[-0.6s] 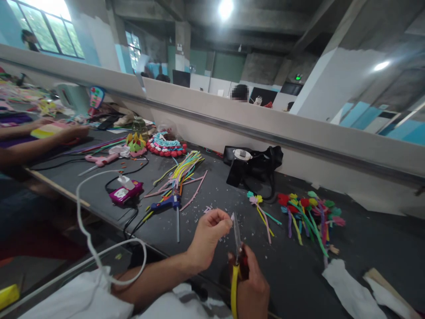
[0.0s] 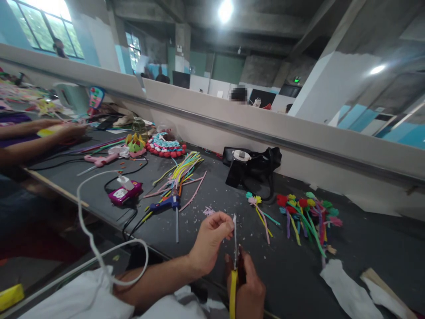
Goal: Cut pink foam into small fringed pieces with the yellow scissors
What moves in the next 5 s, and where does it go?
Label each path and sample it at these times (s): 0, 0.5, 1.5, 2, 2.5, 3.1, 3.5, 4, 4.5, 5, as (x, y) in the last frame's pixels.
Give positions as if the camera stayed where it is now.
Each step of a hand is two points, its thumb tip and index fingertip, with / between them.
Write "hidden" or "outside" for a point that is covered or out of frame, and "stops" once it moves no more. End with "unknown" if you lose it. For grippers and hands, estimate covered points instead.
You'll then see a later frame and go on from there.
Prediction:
scissors with yellow and red handles: (235, 263) (236, 266) (262, 269) (275, 271) (271, 266) (251, 253) (253, 251) (255, 246) (256, 250) (239, 261)
small pink fuzzy piece: (234, 219) (236, 222) (216, 218) hidden hidden hidden hidden hidden hidden hidden
small pink fuzzy piece: hidden hidden (240, 248) (242, 247) (245, 245) (234, 248) (233, 247) (234, 243) (237, 240) (237, 217)
left hand: (236, 224)/(232, 229) (237, 226)/(234, 231) (214, 223)/(217, 224) (242, 250)/(241, 244) (241, 247)/(243, 248) (230, 252)/(231, 254) (234, 250)/(232, 253) (229, 244)/(233, 244) (233, 243)/(234, 245) (239, 224)/(237, 226)

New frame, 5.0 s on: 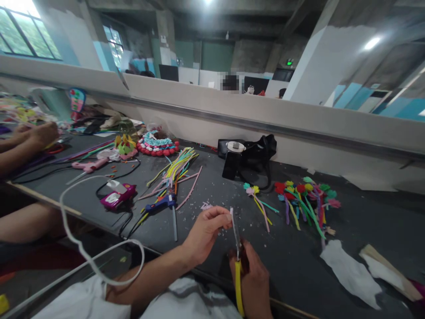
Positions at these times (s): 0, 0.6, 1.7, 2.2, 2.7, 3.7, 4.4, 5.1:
scissors with yellow and red handles: (238, 254) (236, 252) (248, 252) (249, 255) (250, 246) (229, 255) (234, 253) (240, 250)
small pink fuzzy piece: (231, 212) (228, 212) (230, 235) (229, 242) (227, 249) (223, 212) (229, 219) (231, 225)
left hand: (233, 218)/(232, 221) (229, 217)/(228, 219) (224, 239)/(226, 242) (225, 259)/(227, 258) (227, 247)/(227, 249) (225, 218)/(222, 222) (231, 223)/(228, 228) (232, 230)/(230, 233)
right hand: (233, 254)/(238, 238) (231, 253)/(233, 239) (237, 246)/(239, 236) (236, 249)/(241, 236) (235, 240)/(238, 225) (221, 253)/(228, 239) (225, 248)/(225, 244) (231, 243)/(232, 236)

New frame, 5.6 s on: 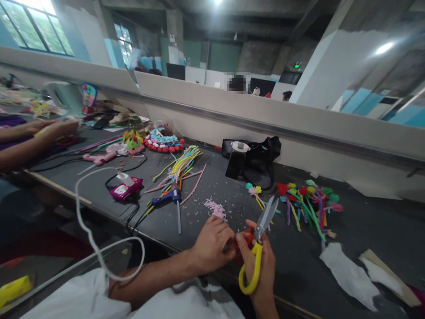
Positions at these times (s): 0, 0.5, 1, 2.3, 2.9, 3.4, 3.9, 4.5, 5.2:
scissors with yellow and red handles: (256, 243) (257, 246) (236, 252) (238, 254) (251, 242) (263, 250) (270, 248) (276, 253) (276, 253)
small pink fuzzy piece: (234, 232) (234, 245) (232, 214) (234, 218) (232, 218) (210, 206) hidden hidden hidden
left hand: (230, 243)/(232, 247) (234, 247)/(232, 249) (233, 218)/(230, 222) (236, 222)/(232, 225) (231, 221)/(230, 226) (208, 209)/(212, 207) (207, 212)/(214, 199) (210, 205)/(215, 204) (205, 193)/(209, 191)
right hand: (239, 233)/(248, 224) (239, 236)/(247, 225) (225, 250)/(229, 238) (227, 249)/(227, 242) (241, 238)/(246, 233) (260, 251)/(266, 241) (271, 245)/(271, 231) (220, 205)/(221, 204) (229, 201)/(228, 198)

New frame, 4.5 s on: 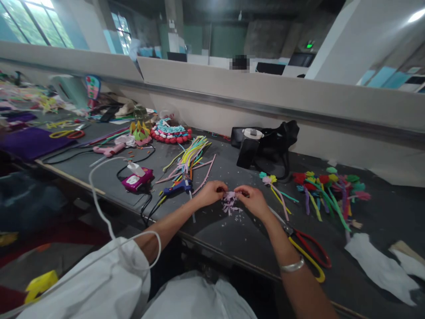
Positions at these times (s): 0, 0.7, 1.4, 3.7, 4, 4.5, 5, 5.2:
scissors with yellow and red handles: (296, 241) (296, 241) (296, 241) (283, 214) (239, 199) (235, 195) (235, 197) (236, 200)
left hand: (223, 194)/(228, 192) (217, 182)/(221, 180) (226, 187)/(229, 186) (230, 175)/(228, 174) (228, 176)/(227, 176) (230, 178)/(229, 178) stops
right hand: (233, 194)/(234, 192) (243, 189)/(242, 186) (234, 194)/(234, 190) (271, 224)/(274, 214) (235, 203)/(240, 191) (230, 200)/(239, 190) (232, 201)/(238, 192) (239, 203)/(237, 192)

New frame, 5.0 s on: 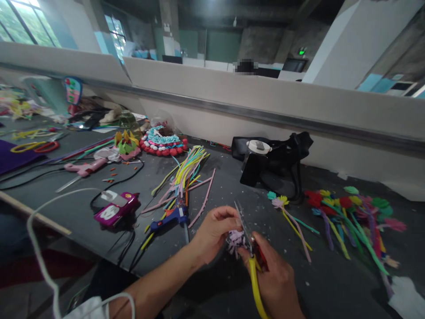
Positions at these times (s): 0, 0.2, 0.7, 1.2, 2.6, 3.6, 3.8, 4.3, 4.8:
scissors with yellow and red handles: (252, 253) (252, 254) (253, 252) (280, 243) hidden (303, 271) (324, 288) (334, 298) (336, 299)
small pink fuzzy piece: (240, 215) (240, 215) (242, 222) (248, 230) (253, 240) (269, 255) (239, 211) hidden hidden
left hand: (243, 223)/(242, 221) (244, 223)/(241, 221) (247, 229)/(244, 227) (252, 238)/(248, 237) (249, 246)/(250, 250) (266, 255)/(263, 257) (237, 215)/(237, 217) (237, 212)/(238, 209) (246, 227)/(246, 225)
right hand: (245, 250)/(251, 234) (254, 251)/(249, 232) (255, 249)/(249, 231) (258, 233)/(267, 212) unknown

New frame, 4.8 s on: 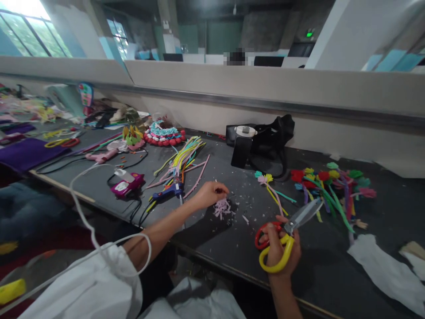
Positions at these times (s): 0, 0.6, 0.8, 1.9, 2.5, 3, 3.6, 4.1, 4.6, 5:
scissors with yellow and red handles: (284, 235) (299, 249) (302, 256) (309, 261) stops
long pink pipe cleaner: hidden (198, 177) (202, 174) (321, 232) (249, 225) (242, 219) (234, 233) (230, 230) (227, 248) (225, 250)
left hand: (227, 195)/(229, 195) (205, 169)/(203, 165) (210, 162)/(209, 160) (202, 279)/(194, 291) (253, 229)/(252, 234) (246, 214)/(247, 219) (245, 211)/(248, 214) (245, 217)/(242, 231) (241, 240)/(242, 252) (241, 245)/(237, 251)
right hand: (270, 221)/(277, 217) (296, 252)/(299, 243) (303, 263)/(301, 250) (334, 227)/(327, 230) (267, 216)/(262, 220) (257, 225)/(253, 224) (241, 230)/(235, 226) (249, 230)/(245, 222) (246, 238)/(241, 235) (245, 238)/(243, 244)

